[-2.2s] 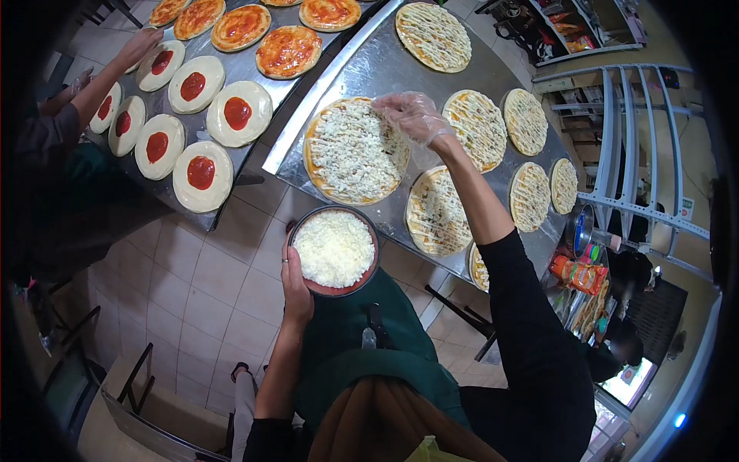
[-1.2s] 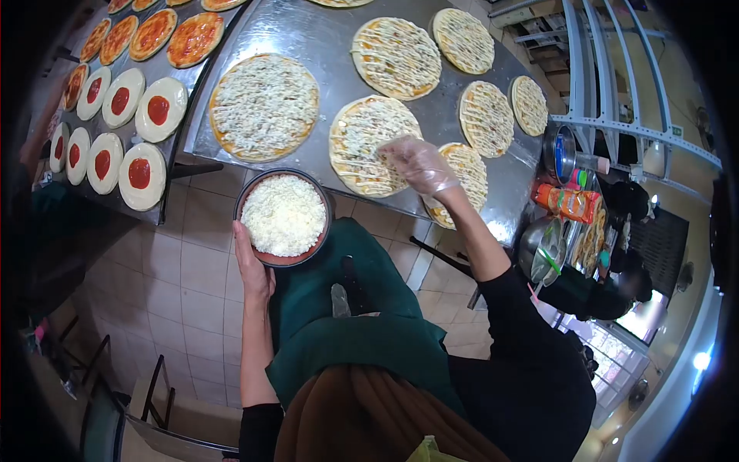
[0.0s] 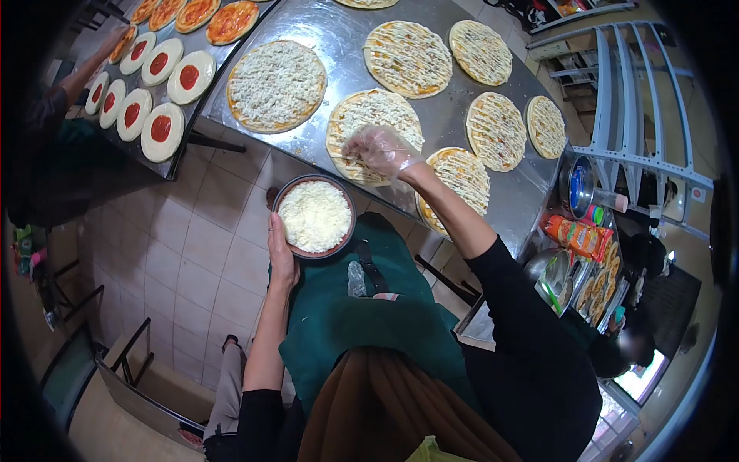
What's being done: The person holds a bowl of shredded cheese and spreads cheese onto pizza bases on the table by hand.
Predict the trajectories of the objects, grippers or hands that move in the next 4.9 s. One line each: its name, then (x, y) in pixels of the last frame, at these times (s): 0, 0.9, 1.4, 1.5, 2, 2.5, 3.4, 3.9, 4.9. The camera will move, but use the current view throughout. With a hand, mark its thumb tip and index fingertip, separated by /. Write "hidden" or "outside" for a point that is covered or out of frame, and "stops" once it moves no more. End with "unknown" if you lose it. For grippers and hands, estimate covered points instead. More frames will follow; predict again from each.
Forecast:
bowl of shredded cheese: (314, 216) (334, 207) (340, 208) (337, 209) (312, 218) (314, 218) (337, 201) (350, 195) hidden
left hand: (273, 215)/(290, 204) (294, 203)/(305, 191) (298, 203)/(312, 192) (292, 204)/(307, 194) (269, 219)/(285, 206) (270, 218)/(288, 205) (294, 198)/(308, 186) (304, 187)/(321, 178) unknown
right hand: (353, 148)/(345, 146) (333, 210)/(328, 186) (352, 190)/(343, 187) (368, 174)/(361, 169) (400, 159)/(397, 153) (371, 142)/(362, 139) (329, 212)/(320, 189) (378, 164)/(369, 163) (385, 108)/(378, 105)

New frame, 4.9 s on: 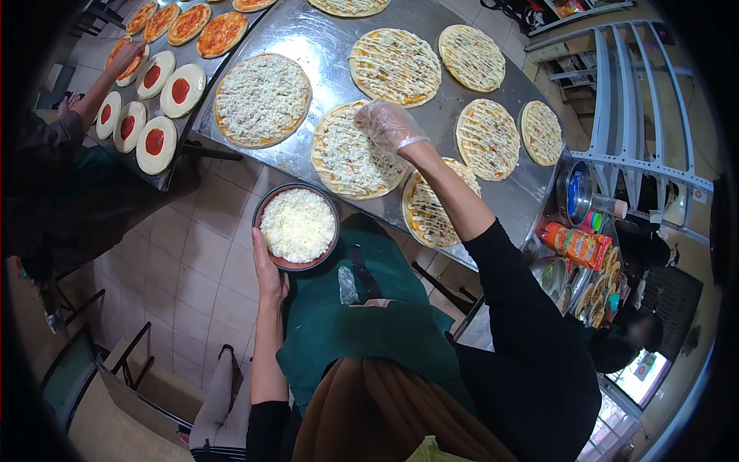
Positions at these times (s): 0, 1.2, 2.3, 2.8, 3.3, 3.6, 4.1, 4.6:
bowl of shredded cheese: hidden hidden (296, 232) (358, 177) (369, 84) (344, 31) (298, 29) (286, 24)
right hand: (368, 120)/(362, 118) (378, 105)/(375, 102) (359, 165)/(352, 159) (341, 193)/(339, 162) (352, 92)/(345, 75) outside outside outside

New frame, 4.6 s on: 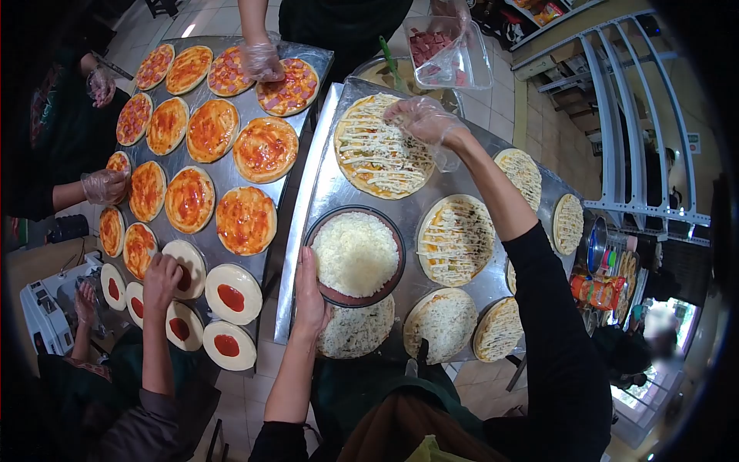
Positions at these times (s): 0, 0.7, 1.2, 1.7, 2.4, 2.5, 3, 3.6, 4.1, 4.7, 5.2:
bowl of shredded cheese: (354, 255) (356, 256) (347, 248) (338, 245) (367, 230) (368, 230) (360, 230) (354, 237) (360, 237) (382, 232) (373, 227)
left hand: (300, 251)/(323, 238) (305, 250)/(324, 238) (295, 242)/(318, 232) (284, 242)/(308, 229) (318, 225)/(329, 210) (317, 225)/(334, 213) (309, 224)/(329, 209) (303, 233)/(322, 217) (308, 230)/(327, 214) (339, 223)/(351, 210) (326, 219)/(342, 205)
right hand: (396, 122)/(389, 117) (399, 97)/(393, 96) (361, 112)/(356, 106) (366, 153)/(355, 143) (356, 250)/(346, 230) (361, 243)/(351, 228) (416, 135)/(410, 131) (433, 134)/(427, 131) (421, 143)/(421, 135) (380, 246)/(372, 226) (399, 179)/(395, 175)

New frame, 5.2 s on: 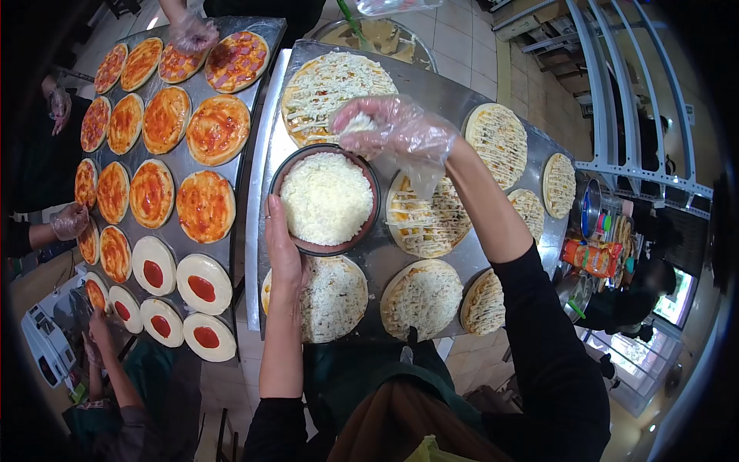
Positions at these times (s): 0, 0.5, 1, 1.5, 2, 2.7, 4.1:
bowl of shredded cheese: (326, 199) (307, 206) (309, 203) (317, 192) (309, 199) hidden (299, 205)
left hand: (269, 196)/(291, 178) (249, 209)/(272, 188) (251, 205)/(273, 185) (264, 203)/(278, 186) (254, 210)/(272, 189) unknown
right hand: (341, 140)/(339, 137) (378, 98)/(369, 93) (364, 128)/(360, 125) (328, 219)/(331, 195) (338, 141)/(333, 142) (354, 142)/(346, 135) (291, 238)/(284, 213)

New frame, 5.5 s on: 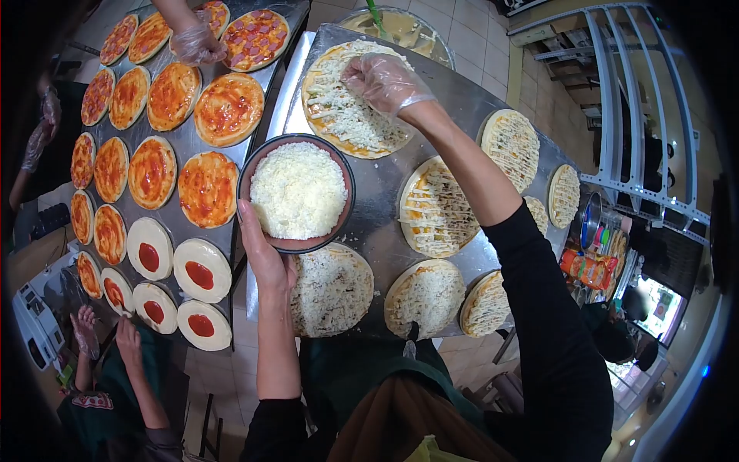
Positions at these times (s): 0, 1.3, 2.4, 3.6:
bowl of shredded cheese: (297, 193) (285, 204) (321, 177) (300, 187)
left hand: (239, 203)/(260, 184) (226, 216)/(249, 193) (262, 178)/(282, 162) (237, 194)/(260, 171)
right hand: (348, 81)/(350, 74) (328, 97)/(316, 97) (311, 202)/(292, 185) (382, 61)/(381, 60)

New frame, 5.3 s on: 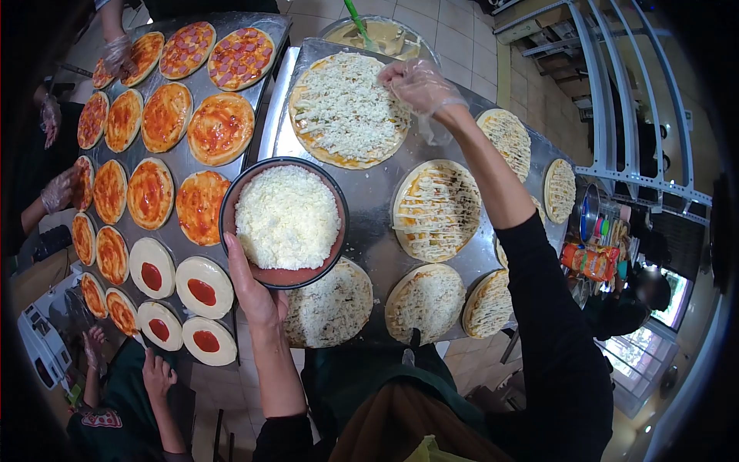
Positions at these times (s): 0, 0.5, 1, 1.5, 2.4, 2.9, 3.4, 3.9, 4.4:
bowl of shredded cheese: (284, 223) (295, 234) (360, 259) (439, 345) (470, 335) (437, 342) (426, 356) (422, 360) (418, 363)
left hand: (223, 239)/(242, 210) (234, 250)/(253, 218) (305, 272)/(315, 240) (408, 358)/(405, 331) (443, 351)/(449, 321) (409, 364)/(413, 336) (398, 379)/(399, 351) unknown
right hand: (386, 83)/(381, 81) (385, 108)/(376, 103) (416, 228)/(399, 210) (437, 372)/(428, 359) (496, 327)/(486, 309) (469, 207)/(462, 195) (449, 194)/(437, 191) (451, 171)/(442, 167) (430, 215)/(425, 210)

